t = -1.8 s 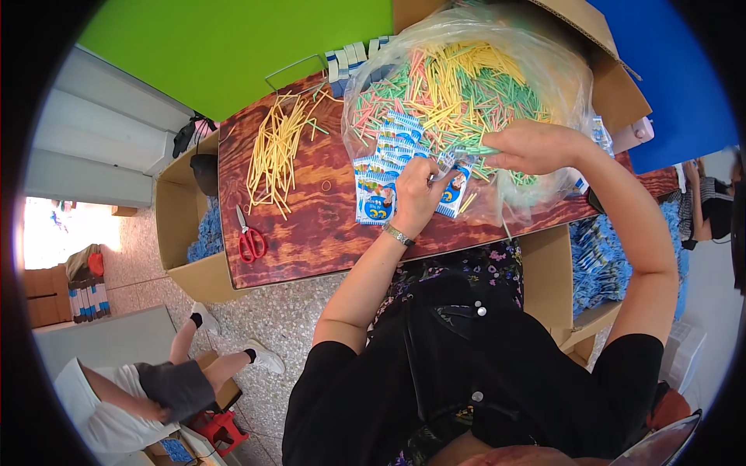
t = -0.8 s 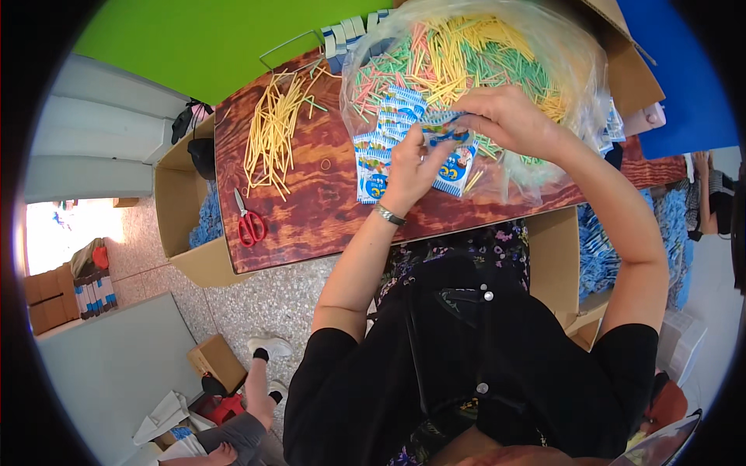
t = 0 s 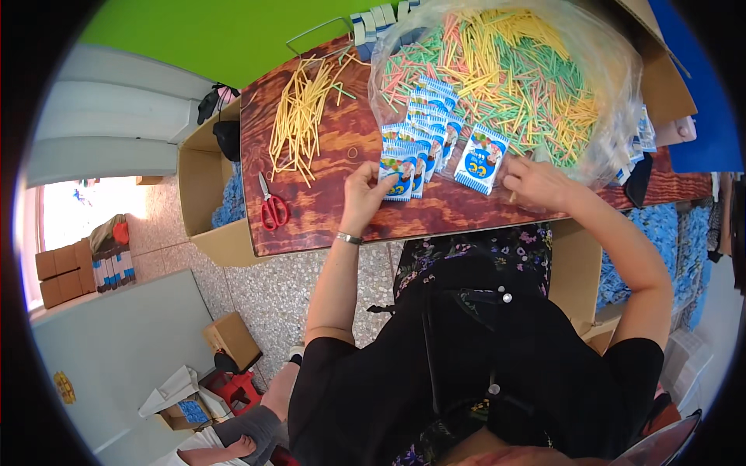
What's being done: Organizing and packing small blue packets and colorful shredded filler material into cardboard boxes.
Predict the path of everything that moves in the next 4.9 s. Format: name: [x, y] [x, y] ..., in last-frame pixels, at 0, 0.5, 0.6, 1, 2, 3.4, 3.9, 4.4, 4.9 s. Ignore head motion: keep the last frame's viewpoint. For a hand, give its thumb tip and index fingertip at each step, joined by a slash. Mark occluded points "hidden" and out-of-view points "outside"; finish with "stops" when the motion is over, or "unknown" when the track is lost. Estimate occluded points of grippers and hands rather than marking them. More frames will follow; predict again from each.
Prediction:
stack of blue and white packets: [424, 134] [417, 137] [418, 137] [409, 136] [398, 145] [409, 161] [408, 160] [403, 163] [423, 121]
left hand: [394, 177]/[390, 176] [407, 182]/[384, 158] [409, 182]/[389, 161] [408, 168]/[387, 155] [393, 167]/[377, 153] [426, 179]/[399, 155] [426, 183]/[399, 137] [425, 181]/[394, 140] [375, 127]/[415, 112]
right hand: [511, 189]/[512, 180] [461, 121]/[463, 107] [453, 124]/[456, 112] [438, 98]/[435, 86] [430, 144]/[421, 101] [437, 176]/[409, 139] [423, 192]/[409, 119] [399, 135]/[395, 117] [433, 186]/[476, 126]

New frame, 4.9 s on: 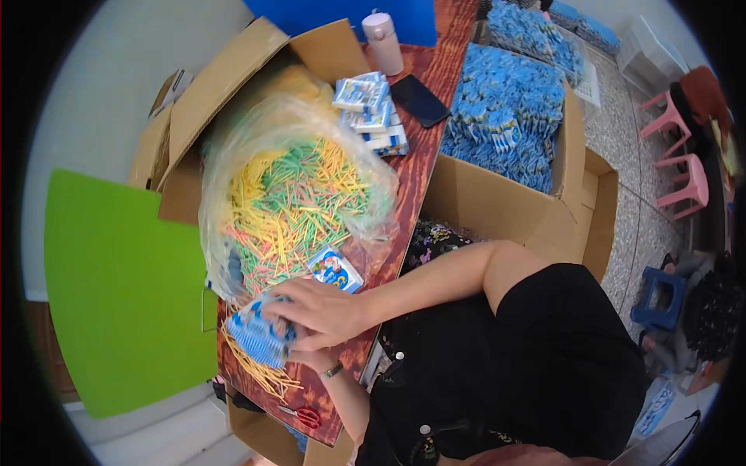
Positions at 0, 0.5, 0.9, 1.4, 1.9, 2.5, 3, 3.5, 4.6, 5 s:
stack of blue and white packets: [263, 331] [481, 140] [541, 141] [512, 129] hidden hidden hidden hidden hidden hidden
blue and white packet: [336, 273] [336, 273] [336, 273] [336, 273] [336, 273] [331, 271] [321, 277] [319, 268] [315, 271] [316, 265]
left hand: [275, 338]/[278, 307] [474, 200]/[464, 146] [507, 181]/[496, 137] [425, 246]/[410, 220] [408, 251]/[394, 230] [352, 279]/[321, 276] [323, 278]/[301, 277] [317, 270]/[309, 281] [334, 271]/[332, 276] [327, 268]/[327, 277]
right hand: [302, 350]/[268, 313] [467, 160]/[465, 140] [534, 144]/[543, 135] [502, 131]/[527, 116] [509, 125]/[536, 105] [329, 258]/[321, 246] [322, 250]/[305, 253] [317, 237]/[309, 241] [323, 269]/[320, 256] [312, 159]/[304, 156]

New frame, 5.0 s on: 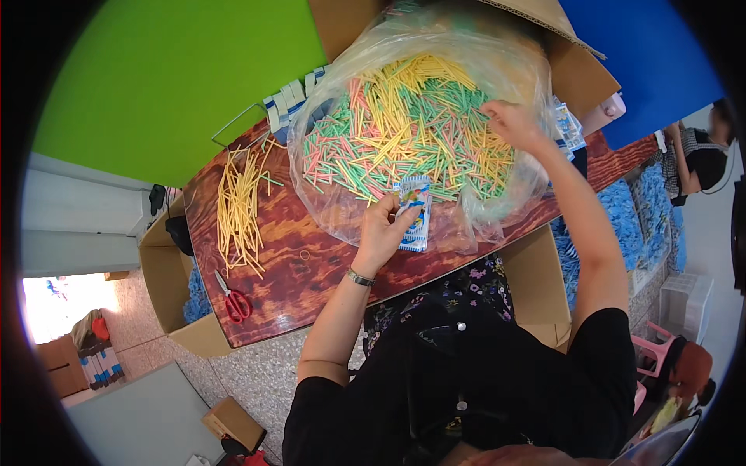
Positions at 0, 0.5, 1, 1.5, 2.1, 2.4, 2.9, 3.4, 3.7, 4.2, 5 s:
blue and white packet: [410, 198] [416, 204] [417, 201] [413, 201] [392, 202] [376, 206] [376, 215] [382, 216] [386, 214] [368, 206] [334, 187]
bunch of yellow sticks: hidden [506, 112] [488, 116] [482, 124] [457, 136] [444, 151] [413, 187] [407, 198] [407, 198] hidden hidden
blue and white packet: hidden hidden hidden hidden [410, 224] [410, 224] [410, 224] [410, 224] [410, 224] [410, 224] [411, 208]
left hand: [416, 210]/[405, 216] [429, 220]/[413, 227] [427, 216]/[424, 209] [422, 214]/[418, 214] [400, 210]/[399, 205] [379, 216]/[376, 218] [379, 217]/[367, 220] [375, 221]/[374, 216] [378, 223]/[376, 217] [383, 207]/[377, 196] [377, 199]/[358, 180]
right hand: [490, 122]/[485, 112] [517, 123]/[512, 120] [500, 122]/[502, 118] [474, 123]/[469, 130] [468, 143]/[473, 137] [424, 196]/[427, 194] [415, 202]/[417, 187] [413, 209]/[424, 192] [427, 207]/[442, 194] [392, 222]/[371, 182] [430, 187]/[423, 180]

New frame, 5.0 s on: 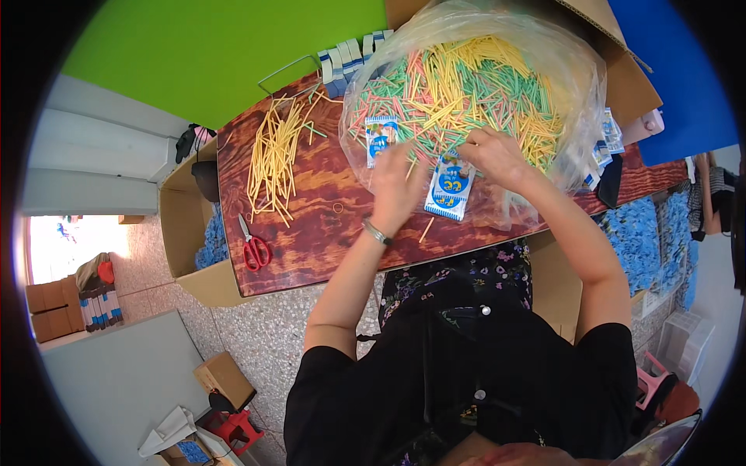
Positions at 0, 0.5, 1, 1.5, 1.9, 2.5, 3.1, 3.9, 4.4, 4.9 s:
blue and white packet: [453, 177] [456, 163] [452, 167] [446, 158] [448, 150] [436, 150] [429, 151] [381, 146] stops
bunch of yellow sticks: hidden hidden [509, 55] [512, 71] [490, 120] [465, 139] [424, 144] hidden hidden hidden
blue and white packet: hidden [450, 194] [450, 194] [450, 194] [450, 194] [450, 194] [450, 194] [450, 194] [450, 187] [444, 174]
left hand: [422, 162]/[406, 141] [455, 173]/[437, 182] [451, 183]/[442, 186] [449, 170]/[435, 177] [450, 160]/[430, 167] [444, 161]/[424, 166] [443, 167]/[429, 153] [385, 156]/[364, 134] [445, 195]/[434, 164] [440, 182]/[423, 153]
right hand: [473, 161]/[468, 152] [465, 161]/[459, 151] [514, 62]/[514, 56] [515, 83]/[515, 86] [498, 130]/[501, 138] [486, 147]/[490, 135] [464, 150]/[458, 121] [475, 160]/[472, 156] [462, 170]/[470, 158] [461, 169]/[465, 157]

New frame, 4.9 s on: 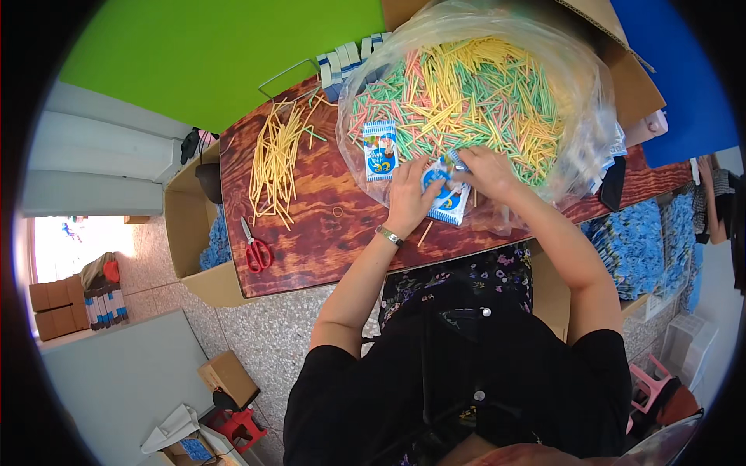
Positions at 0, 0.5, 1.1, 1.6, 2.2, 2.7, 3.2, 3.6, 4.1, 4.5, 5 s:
blue and white packet: [444, 177] [459, 165] [458, 155] [454, 137] [452, 133] [453, 146] [443, 152] [452, 152] [441, 159] stops
bunch of yellow sticks: hidden hidden hidden hidden hidden [489, 52] [479, 57] [506, 74] [469, 131] [465, 144] [461, 140]
left hand: [441, 185]/[424, 156] [452, 173]/[448, 174] [451, 158]/[454, 154] [456, 155]/[453, 155] [462, 153]/[442, 158] [458, 163]/[434, 169] [453, 166]/[427, 173] [458, 167]/[437, 168] [452, 165]/[434, 163] [449, 164]/[430, 161] [443, 166]/[426, 162]
right hand: [462, 172]/[466, 160] [464, 162]/[464, 152] [465, 147]/[467, 144] [464, 133]/[467, 127] [468, 124]/[460, 112] [492, 51]/[491, 46] [492, 55]/[491, 46] [505, 84]/[500, 92] [482, 145]/[491, 132] stops

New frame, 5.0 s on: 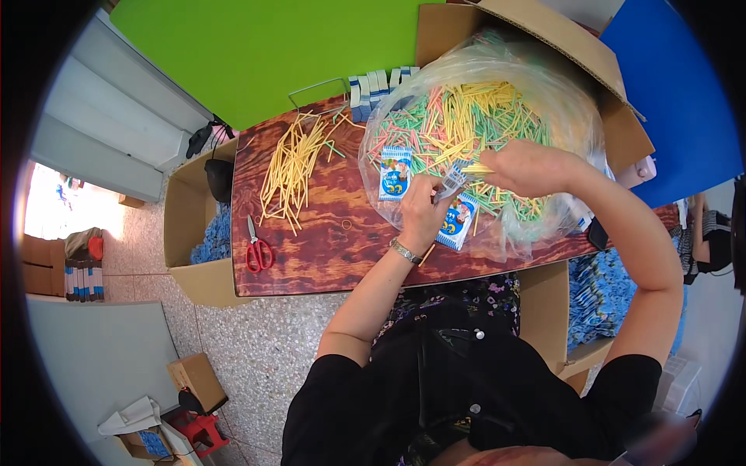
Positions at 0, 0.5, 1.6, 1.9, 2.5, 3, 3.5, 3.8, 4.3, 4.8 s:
blue and white packet: [451, 182] [450, 183] [406, 182] [398, 182] stops
blue and white packet: [457, 223] [457, 223] [457, 223] [454, 213] [469, 195] [454, 191] [455, 183] [465, 180] [462, 180] [457, 185]
bunch of yellow sticks: hidden hidden hidden hidden hidden [511, 93] [509, 100] [524, 115] [490, 163] [483, 170]
left hand: [454, 192]/[440, 186] [456, 189]/[446, 178] [391, 185]/[389, 182] [379, 183]/[376, 179] [463, 204]/[447, 210] [454, 202]/[436, 206] [455, 197]/[437, 200] [463, 192]/[445, 194] [463, 190]/[447, 186] [461, 193]/[447, 185]
right hand: [494, 177]/[500, 169] [489, 185]/[490, 165] [464, 200]/[469, 186] [466, 201]/[469, 192] [472, 190]/[471, 179] [509, 94]/[511, 89] [516, 111]/[519, 103] [522, 126]/[522, 115] [496, 174]/[503, 163] [496, 181]/[504, 170]

